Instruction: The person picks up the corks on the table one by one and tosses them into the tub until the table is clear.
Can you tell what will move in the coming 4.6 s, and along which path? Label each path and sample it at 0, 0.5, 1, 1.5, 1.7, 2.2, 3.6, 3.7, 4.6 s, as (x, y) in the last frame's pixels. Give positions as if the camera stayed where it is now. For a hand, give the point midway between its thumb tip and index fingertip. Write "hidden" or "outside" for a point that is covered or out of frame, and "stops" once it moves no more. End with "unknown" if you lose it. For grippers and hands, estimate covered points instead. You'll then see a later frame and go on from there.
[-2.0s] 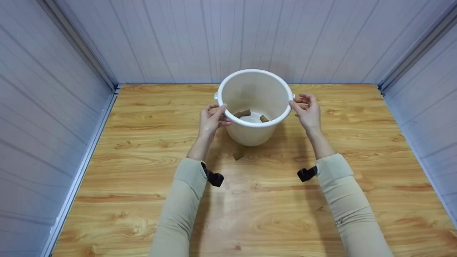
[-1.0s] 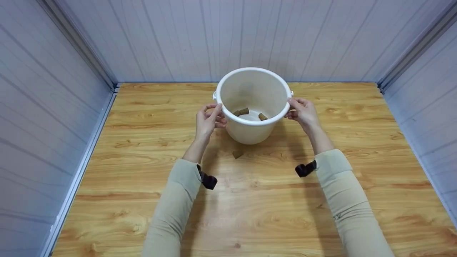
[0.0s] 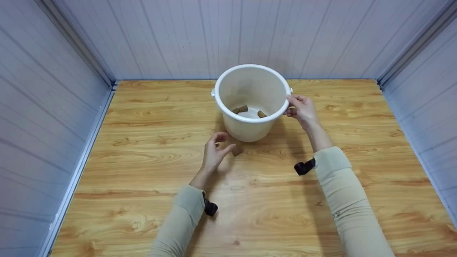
brown cork: (236, 151) (236, 151) (236, 151) (237, 150) (236, 150) (235, 150) (246, 113) (247, 108) hidden
left hand: (229, 138) (231, 147) (234, 149) (234, 150) (233, 149) (232, 149) (243, 113) (243, 108) (244, 89)

